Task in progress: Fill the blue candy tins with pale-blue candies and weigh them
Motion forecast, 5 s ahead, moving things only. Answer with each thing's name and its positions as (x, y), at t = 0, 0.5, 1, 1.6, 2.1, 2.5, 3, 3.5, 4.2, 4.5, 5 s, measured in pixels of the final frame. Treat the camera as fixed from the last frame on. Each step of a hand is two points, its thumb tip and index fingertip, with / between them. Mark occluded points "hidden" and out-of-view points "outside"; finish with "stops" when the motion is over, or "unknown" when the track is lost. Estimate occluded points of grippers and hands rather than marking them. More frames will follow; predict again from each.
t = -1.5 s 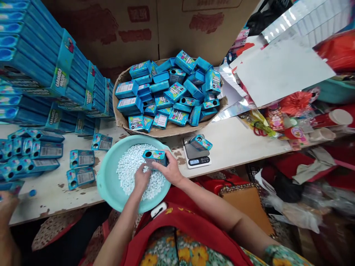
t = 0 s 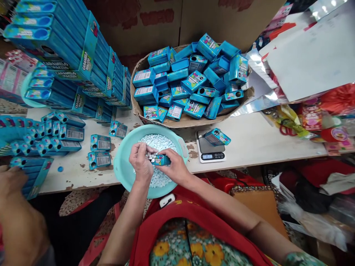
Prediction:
blue candy tin: (160, 160) (161, 156) (166, 147) (160, 159) (160, 158) (162, 160) (163, 162) (164, 158) (180, 165) (222, 165) (243, 144)
right hand: (157, 165)/(158, 156) (162, 162)/(164, 152) (165, 152)/(168, 143) (158, 164)/(158, 156) (157, 165)/(158, 156) (160, 164)/(161, 155) (163, 165)/(163, 155) (163, 165)/(164, 156) (189, 173)/(190, 159) (232, 171)/(236, 160) (247, 146)/(267, 143)

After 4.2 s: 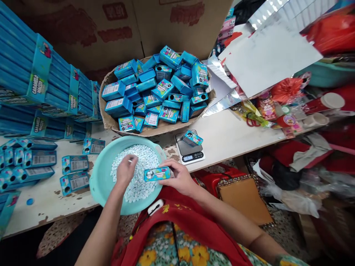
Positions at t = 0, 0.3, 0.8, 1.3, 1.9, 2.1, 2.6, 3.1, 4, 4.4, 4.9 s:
blue candy tin: (192, 138) (192, 138) (192, 138) (172, 151) (156, 158) (181, 146) (192, 142) (192, 142) (185, 140) (76, 164) (86, 164)
blue candy tin: (158, 174) (198, 166) (217, 142) (217, 142) (217, 142) (217, 142) (217, 142) (217, 142) (216, 141) (191, 141) (190, 140)
left hand: (138, 160)/(137, 160) (145, 173)/(147, 171) (145, 166)/(145, 164) (132, 154)/(142, 152) (138, 159)/(140, 156) (139, 165)/(136, 157) (144, 163)/(142, 156) (150, 154)/(149, 148) (186, 146)/(185, 136) (88, 161)/(74, 164) (132, 158)/(127, 152)
right hand: (158, 183)/(160, 168) (200, 172)/(204, 160) (216, 144)/(231, 139) (168, 156)/(168, 147) (153, 166)/(154, 155) (179, 153)/(183, 143) (207, 150)/(211, 142) (223, 160)/(224, 157) (214, 144)/(223, 139) (191, 144)/(194, 137) (204, 136)/(209, 127)

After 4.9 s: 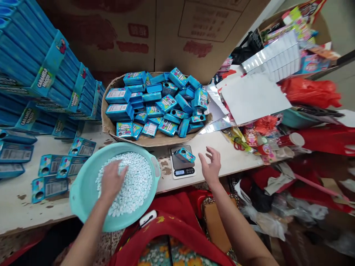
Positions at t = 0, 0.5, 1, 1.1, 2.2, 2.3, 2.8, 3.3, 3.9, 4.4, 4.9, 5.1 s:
blue candy tin: (198, 118) (197, 117) (217, 155) (214, 158) (147, 178) (140, 179) (131, 181) (131, 183) (129, 179) (130, 177) (141, 172) (140, 173)
left hand: (126, 167)/(122, 160) (141, 185)/(140, 183) (128, 171)/(126, 170) (133, 175)/(131, 172) (114, 173)/(119, 173) (104, 173)/(112, 174) (100, 168)/(104, 174) (99, 168)/(106, 173) (102, 165)/(108, 168) (105, 164)/(107, 164) unknown
right hand: (201, 155)/(206, 147) (195, 120)/(195, 115) (226, 161)/(223, 153) (223, 164)/(218, 156) (145, 188)/(148, 175) (138, 187)/(139, 177) (128, 190)/(126, 180) (127, 189)/(127, 178) (126, 186)/(126, 176) (128, 185)/(132, 173) (140, 181)/(144, 169) (138, 182)/(143, 170)

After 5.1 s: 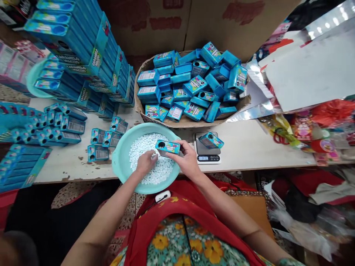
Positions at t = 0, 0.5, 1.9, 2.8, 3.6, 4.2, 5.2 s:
blue candy tin: (168, 147) (158, 157) (159, 153) (226, 163) (250, 162) (251, 161) (241, 161)
left hand: (156, 156)/(156, 157) (133, 142)/(134, 145) (148, 133)/(149, 143) (155, 146)/(153, 147) (216, 132)/(218, 134) (198, 135)/(197, 136) (169, 156)/(166, 157)
right hand: (167, 154)/(172, 144) (154, 163)/(155, 153) (160, 159)/(161, 147) (229, 169)/(235, 158) (256, 164)/(261, 159) (258, 164)/(263, 159) (248, 163)/(252, 158)

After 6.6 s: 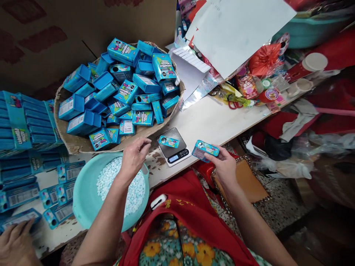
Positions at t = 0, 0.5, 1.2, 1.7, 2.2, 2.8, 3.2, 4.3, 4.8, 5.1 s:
blue candy tin: (169, 141) (169, 141) (117, 169) (69, 201) (20, 235) (20, 235) (20, 235) (20, 235) (20, 235) hidden
blue candy tin: (206, 150) (204, 152) (175, 144) (171, 144) (171, 144) (172, 143) (172, 144) (130, 184) (166, 148) (170, 140)
left hand: (149, 145)/(152, 143) (149, 150)/(151, 149) (110, 180)/(98, 169) unknown
right hand: (206, 154)/(211, 146) (203, 156)/(209, 147) (173, 152)/(178, 141) (199, 154)/(201, 149) (190, 156)/(193, 150) (172, 154)/(181, 140) (168, 151)/(174, 143) (124, 193)/(122, 180) (162, 154)/(164, 145) (168, 147)/(171, 136)

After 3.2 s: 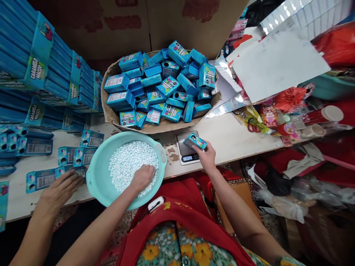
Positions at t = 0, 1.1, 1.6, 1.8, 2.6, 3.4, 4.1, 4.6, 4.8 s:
blue candy tin: (196, 142) (158, 163) (194, 143) (195, 138) (195, 138) (194, 136) (150, 157) (167, 152) (191, 144)
left hand: (155, 169)/(153, 172) (119, 145)/(123, 157) (156, 119)/(153, 115) (164, 121)/(157, 111) (161, 119)/(156, 110) (165, 122)/(162, 122) (132, 147)/(135, 147) unknown
right hand: (195, 146)/(199, 141) (155, 167)/(156, 155) (192, 146)/(195, 139) (194, 143)/(199, 135) (214, 154)/(215, 150) (196, 142)/(199, 136) (154, 163)/(151, 154) (171, 158)/(172, 148) (191, 150)/(194, 143)

